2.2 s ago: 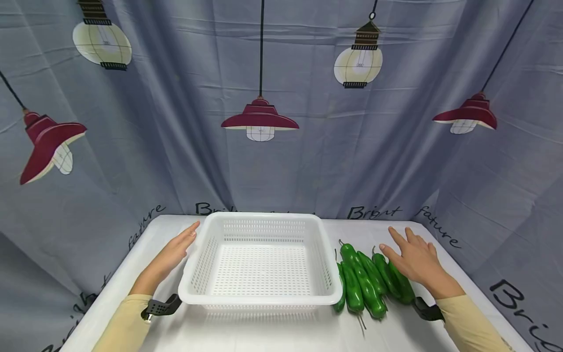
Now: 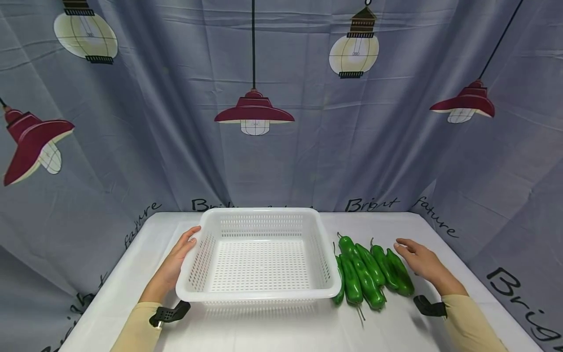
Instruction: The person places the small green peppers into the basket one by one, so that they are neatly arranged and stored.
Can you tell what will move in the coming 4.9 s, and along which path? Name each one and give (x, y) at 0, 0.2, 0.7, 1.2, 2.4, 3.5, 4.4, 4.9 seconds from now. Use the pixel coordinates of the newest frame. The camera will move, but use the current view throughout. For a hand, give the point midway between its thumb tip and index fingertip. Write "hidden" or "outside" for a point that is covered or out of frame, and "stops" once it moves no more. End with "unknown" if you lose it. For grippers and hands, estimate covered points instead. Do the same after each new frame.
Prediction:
small stemless green pepper: (400, 273) (400, 273) (400, 273) (400, 272) (400, 269) (401, 273) (388, 259) (368, 251)
right hand: (403, 242) (404, 244) (404, 249) (400, 257) (400, 262) (407, 264) (395, 248) (374, 241)

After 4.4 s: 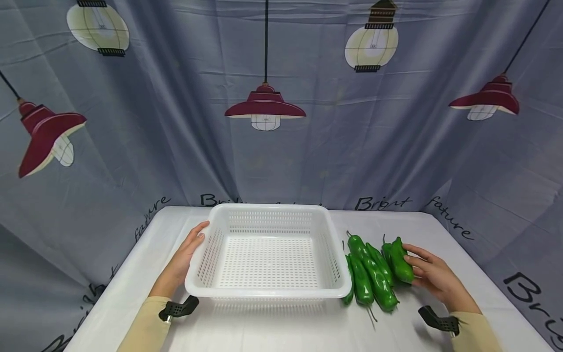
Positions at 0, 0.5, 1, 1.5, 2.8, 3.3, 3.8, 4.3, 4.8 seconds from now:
small stemless green pepper: (401, 261) (380, 252) (358, 239) (321, 226) (250, 232) (242, 234) (234, 236) (233, 244) (232, 249)
right hand: (407, 250) (386, 242) (366, 228) (330, 215) (255, 223) (246, 226) (239, 229) (237, 237) (236, 243)

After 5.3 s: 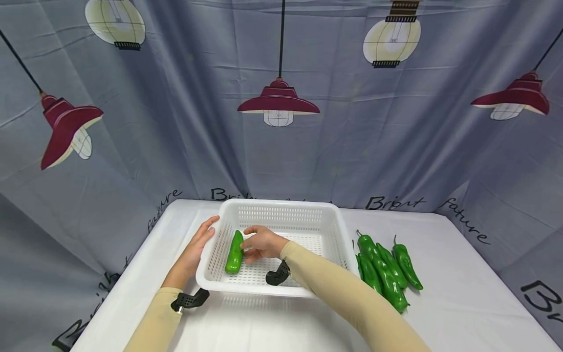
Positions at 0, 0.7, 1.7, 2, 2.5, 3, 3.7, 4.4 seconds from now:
right hand: (246, 242) (248, 223) (345, 212) (373, 219) (407, 233) (426, 241) (422, 248) (413, 251)

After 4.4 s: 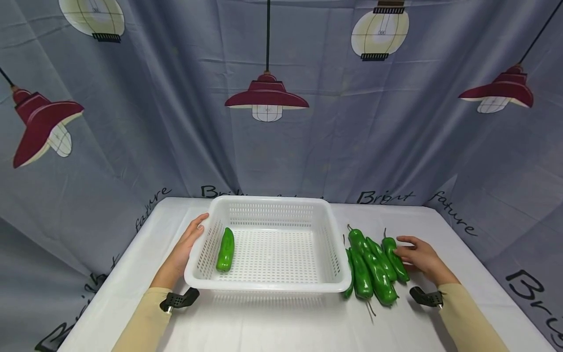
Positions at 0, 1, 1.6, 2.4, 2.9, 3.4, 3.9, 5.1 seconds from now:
slender green pepper with stem: (394, 258) (392, 256) (392, 257) (397, 255) (399, 253) (396, 246) (380, 230) (310, 223)
right hand: (403, 245) (396, 244) (397, 244) (406, 244) (410, 242) (402, 233) (390, 216) (319, 206)

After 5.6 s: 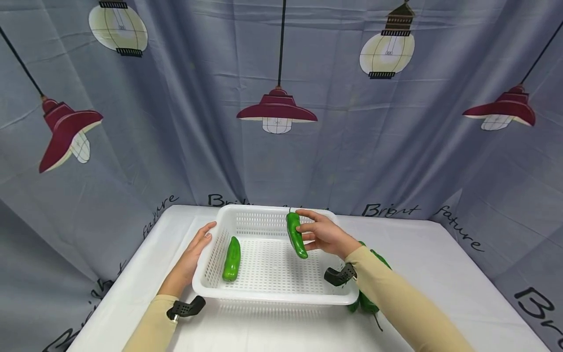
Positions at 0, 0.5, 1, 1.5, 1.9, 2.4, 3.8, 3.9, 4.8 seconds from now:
slender green pepper with stem: (296, 235) (277, 237) (265, 242) (259, 248) (255, 253) (251, 255) (247, 259) stops
right hand: (302, 220) (284, 224) (271, 228) (263, 236) (258, 242) (255, 244) (253, 245) (252, 245) (264, 237)

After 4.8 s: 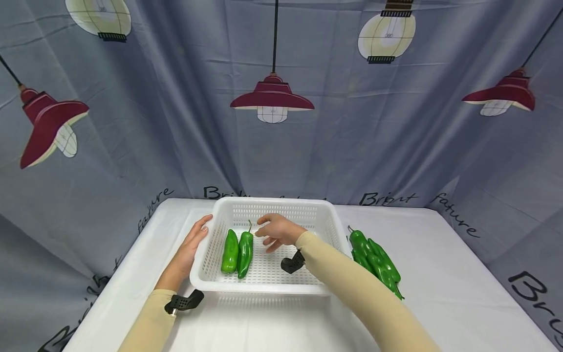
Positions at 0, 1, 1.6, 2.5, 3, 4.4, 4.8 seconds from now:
right hand: (261, 230) (350, 204) (398, 220) (402, 242) (397, 247) (385, 250) (381, 248)

